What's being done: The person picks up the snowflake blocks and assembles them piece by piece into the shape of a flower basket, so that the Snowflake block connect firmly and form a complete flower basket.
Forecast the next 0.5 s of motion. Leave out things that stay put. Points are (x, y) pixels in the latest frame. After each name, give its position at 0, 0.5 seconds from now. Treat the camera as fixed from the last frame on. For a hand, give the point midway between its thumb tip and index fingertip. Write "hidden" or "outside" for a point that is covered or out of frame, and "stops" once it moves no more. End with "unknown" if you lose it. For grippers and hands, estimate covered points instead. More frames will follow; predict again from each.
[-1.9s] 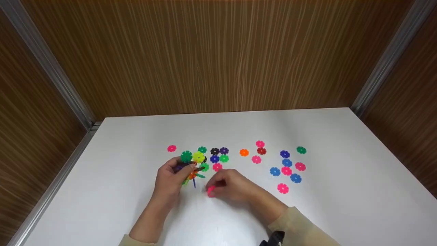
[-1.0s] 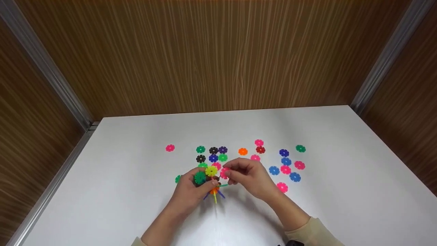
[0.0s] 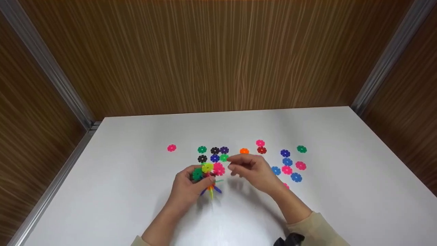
multicolored snowflake block assembly: (208, 180) (198, 172)
pink snowflake block: (218, 169) (207, 161)
left hand: (216, 170) (203, 164)
right hand: (231, 163) (221, 162)

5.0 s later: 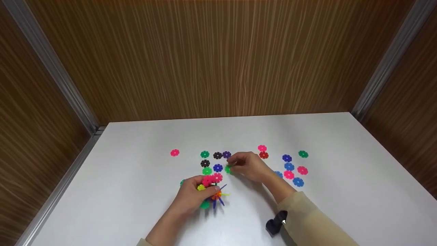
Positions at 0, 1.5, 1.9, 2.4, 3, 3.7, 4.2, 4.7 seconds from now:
pink snowflake block: (208, 180) (209, 182) (208, 180) (204, 188) stops
pink snowflake block: (217, 178) (220, 179) (217, 175) (210, 181) stops
light green snowflake block: (229, 169) (227, 183) (228, 178) (222, 178) (219, 175) stops
dark blue snowflake block: (218, 167) (218, 167) (218, 167) (218, 167) (217, 168) (233, 171) (228, 178) (227, 182)
right hand: (233, 164) (230, 181) (232, 175) (229, 163) (221, 166) (236, 169) (231, 176) (229, 178)

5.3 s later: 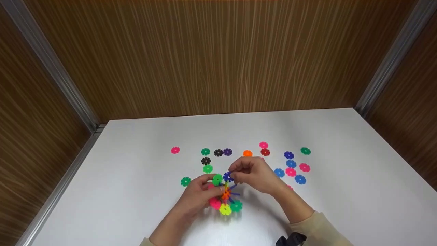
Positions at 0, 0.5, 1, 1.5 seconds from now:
right hand: (234, 172) (235, 154) (230, 149) (232, 155)

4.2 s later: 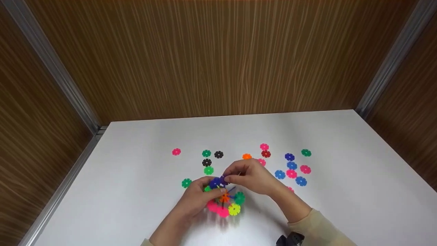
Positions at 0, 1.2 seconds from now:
right hand: (228, 176) (222, 150)

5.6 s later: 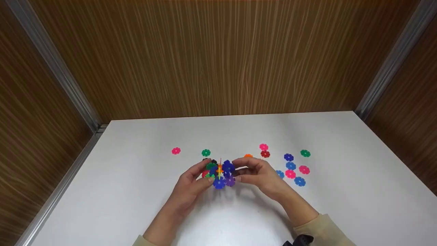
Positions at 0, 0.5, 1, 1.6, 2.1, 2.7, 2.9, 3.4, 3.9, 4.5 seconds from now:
multicolored snowflake block assembly: (219, 174) (218, 175) (215, 175) (209, 171) (208, 171) (211, 172) (211, 172) (215, 172) (218, 174) (219, 175)
dark blue snowflake block: (219, 183) (214, 184) (210, 184) (203, 179) (203, 180) (205, 181) (207, 182) (214, 184) (218, 187) (220, 187)
purple snowflake block: (230, 181) (225, 185) (221, 184) (215, 179) (214, 180) (217, 181) (219, 180) (224, 182) (228, 184) (229, 184)
dark brown snowflake block: hidden (231, 179) (232, 212) (232, 212) (226, 200) (236, 178) (239, 178) (235, 163) (240, 164) (239, 166)
dark blue snowflake block: hidden hidden (230, 200) (234, 204) (235, 193) (236, 170) (236, 170) (237, 169) (232, 169) (231, 169)
left hand: (216, 168) (214, 165) (211, 165) (202, 161) (203, 162) (205, 163) (207, 163) (212, 167) (216, 170) (218, 172)
right hand: (238, 169) (236, 174) (236, 173) (233, 197) (238, 193) (242, 169) (242, 169) (241, 166) (238, 170) (238, 169)

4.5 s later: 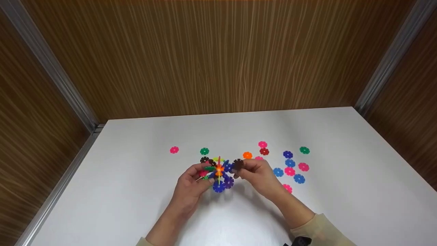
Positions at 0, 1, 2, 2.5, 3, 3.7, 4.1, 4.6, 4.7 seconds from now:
dark brown snowflake block: (238, 165) (237, 171) (236, 175) (238, 174) (235, 176) stops

